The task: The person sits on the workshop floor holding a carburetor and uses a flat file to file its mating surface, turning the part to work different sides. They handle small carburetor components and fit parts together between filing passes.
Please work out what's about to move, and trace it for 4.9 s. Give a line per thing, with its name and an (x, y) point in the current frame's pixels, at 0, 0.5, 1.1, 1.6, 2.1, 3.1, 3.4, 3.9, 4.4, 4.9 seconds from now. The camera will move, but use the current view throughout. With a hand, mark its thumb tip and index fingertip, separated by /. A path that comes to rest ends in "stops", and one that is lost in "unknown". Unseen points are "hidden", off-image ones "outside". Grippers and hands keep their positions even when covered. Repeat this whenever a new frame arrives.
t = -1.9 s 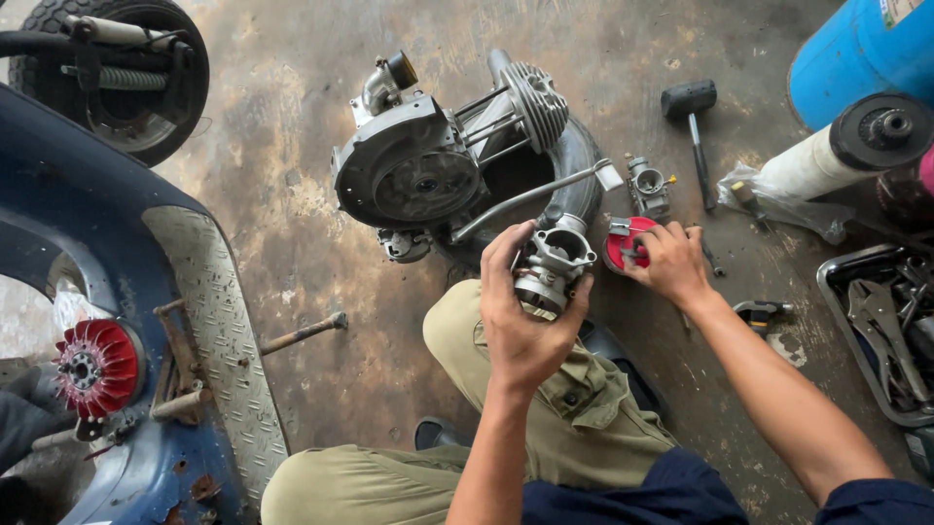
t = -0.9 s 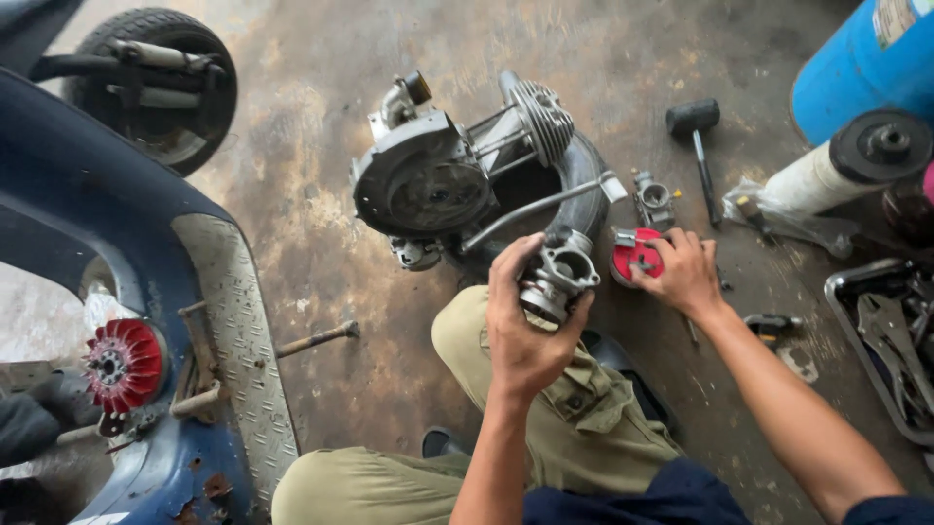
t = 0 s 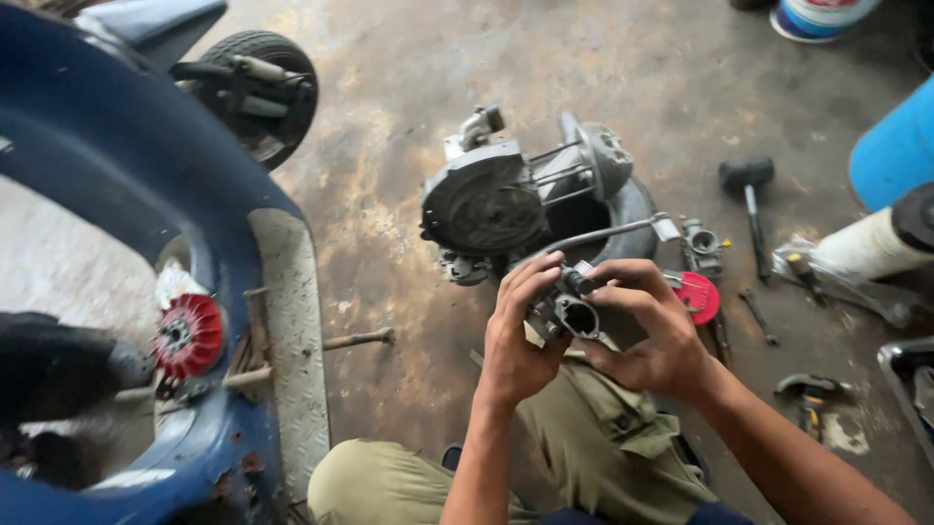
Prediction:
silver carburetor body: (565, 308) (498, 319) (450, 348) (365, 380) (366, 381) (379, 376) (387, 388) (411, 382) stops
flat file with black and yellow handle: hidden (535, 404) (535, 404) (535, 404) (559, 373) (432, 316) (428, 322) stops
left hand: (576, 315)/(558, 267) (525, 331)/(484, 278) (486, 365)/(438, 319) (397, 379)/(349, 372) (394, 384)/(350, 373) (395, 392)/(358, 367) (402, 409)/(370, 374) (407, 413)/(379, 374) stops
right hand: (575, 342)/(588, 290) (522, 321)/(522, 324) (466, 353)/(447, 354) (467, 339)/(474, 325) (553, 379)/(547, 347) (475, 343)/(438, 288) (457, 368)/(437, 294) (462, 376)/(442, 307) stops

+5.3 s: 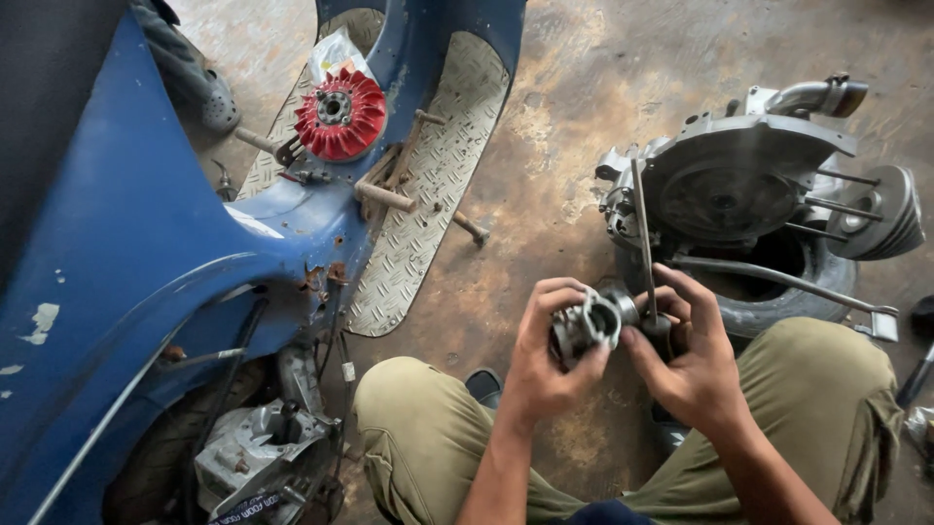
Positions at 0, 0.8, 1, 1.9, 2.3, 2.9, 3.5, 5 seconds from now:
silver carburetor body: (591, 324) (560, 307) (558, 308) (772, 245) (799, 246) (803, 256) (801, 261) (728, 255)
flat file with black and yellow handle: (649, 292) (615, 307) (610, 310) hidden hidden hidden hidden hidden
left hand: (601, 353)/(588, 300) (575, 319)/(565, 275) (569, 319)/(562, 276) (817, 249)/(756, 213) (839, 243)/(785, 212) (848, 247)/(784, 219) (836, 255)/(781, 234) (762, 255)/(715, 232)
right hand: (626, 344)/(658, 269) (622, 356)/(604, 293) (619, 355)/(600, 295) (910, 251)/(823, 198) (931, 250)/(849, 199) outside/(850, 216) (920, 261)/(835, 211) (842, 258)/(785, 224)

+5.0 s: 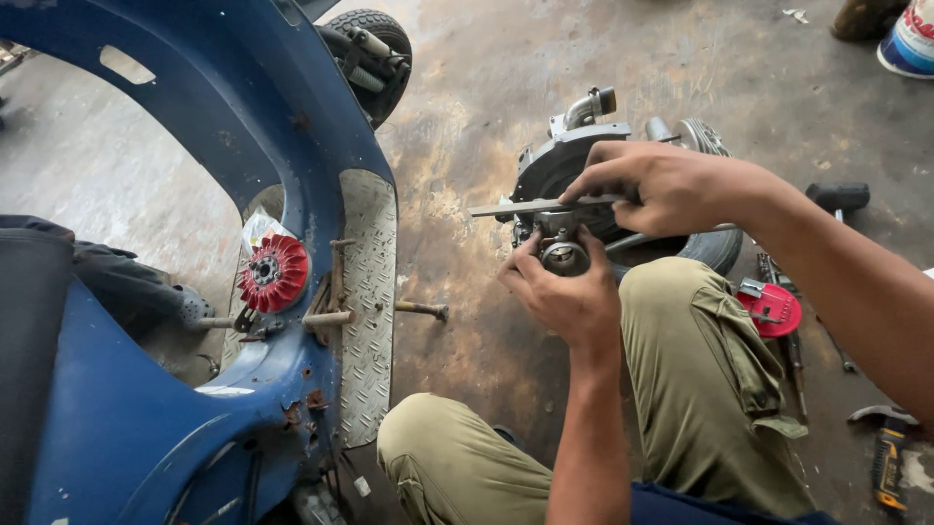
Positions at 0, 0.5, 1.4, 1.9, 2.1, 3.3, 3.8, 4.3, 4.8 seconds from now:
silver carburetor body: (562, 244) (560, 243) (562, 306) (490, 330) (477, 338) (469, 351) (478, 349) stops
flat file with black and yellow handle: (566, 204) (565, 204) (574, 258) (550, 309) (542, 323) (543, 350) (548, 342) (550, 340) (560, 356)
left hand: (587, 232)/(542, 232) (583, 232)/(540, 230) (596, 326)/(542, 292) (512, 353)/(487, 292) (511, 360)/(466, 305) (495, 371)/(468, 326) (504, 371)/(477, 326) stops
right hand: (629, 211)/(578, 206) (625, 215)/(577, 210) (611, 286)/(580, 256) (570, 340)/(537, 289) (554, 355)/(530, 299) (557, 386)/(536, 332) (565, 377)/(546, 326) (566, 378)/(547, 326) (573, 395)/(554, 341)

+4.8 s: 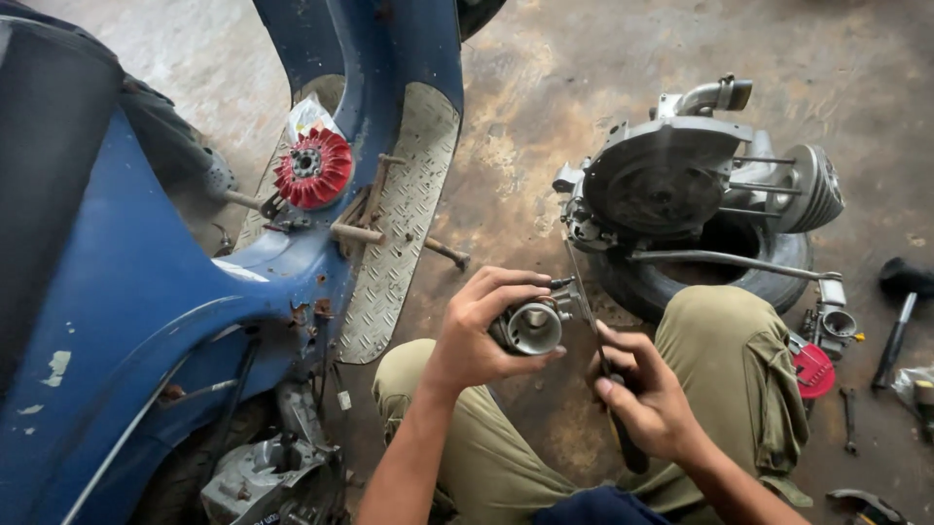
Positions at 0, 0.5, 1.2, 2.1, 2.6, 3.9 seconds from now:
flat file with black and yellow handle: (600, 349) (595, 322) (591, 321) (600, 346) (593, 325) (597, 336)
right hand: (602, 390)/(599, 332) (598, 364)/(594, 305) (598, 364)/(592, 307) (604, 390)/(601, 331) (599, 368)/(595, 309) (600, 378)/(596, 320)

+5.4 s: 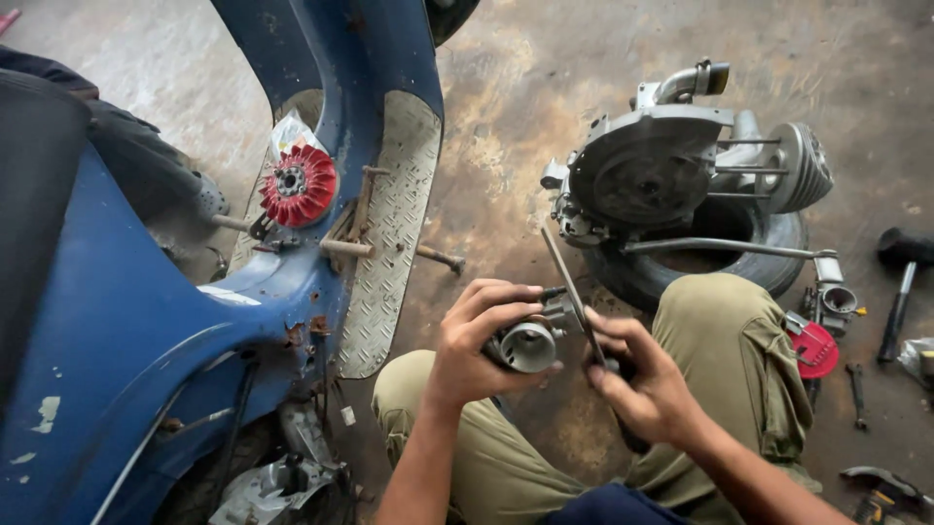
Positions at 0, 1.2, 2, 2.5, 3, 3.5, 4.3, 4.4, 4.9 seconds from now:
silver carburetor body: (530, 340) (526, 337) (527, 337) (516, 330) (522, 332) (509, 326) (512, 330) (519, 333) (515, 338)
flat file with black and yellow handle: (590, 335) (590, 338) (587, 330) (594, 354) (584, 329) (592, 346) (595, 355) (589, 333) (589, 343)
left hand: (554, 364)/(540, 311) (555, 363)/(538, 306) (554, 368)/(539, 305) (544, 358)/(529, 298) (556, 361)/(536, 302) (540, 356)/(523, 293) (543, 361)/(526, 299) stops
right hand: (597, 380)/(590, 321) (599, 384)/(589, 328) (596, 373)/(584, 316) (603, 401)/(589, 345) (587, 362)/(581, 312) (599, 388)/(586, 334) (606, 401)/(594, 345) (599, 378)/(587, 321) (600, 389)/(587, 333)

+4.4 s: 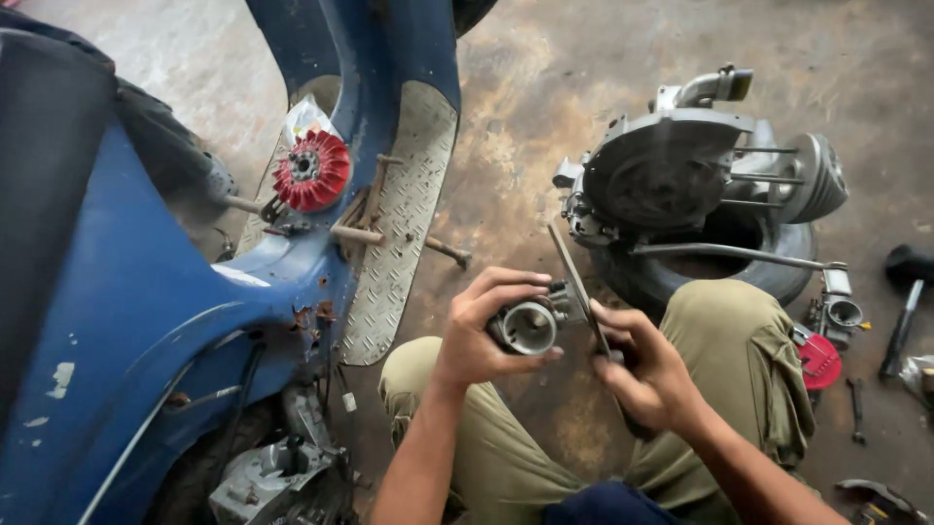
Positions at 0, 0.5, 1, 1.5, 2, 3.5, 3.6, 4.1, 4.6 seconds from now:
right hand: (603, 372)/(595, 316) (604, 383)/(594, 328) (610, 385)/(599, 333) (599, 363)/(591, 309) (603, 390)/(595, 334) (606, 381)/(597, 328) (591, 354)/(588, 299) (602, 383)/(593, 324) (608, 381)/(598, 324)

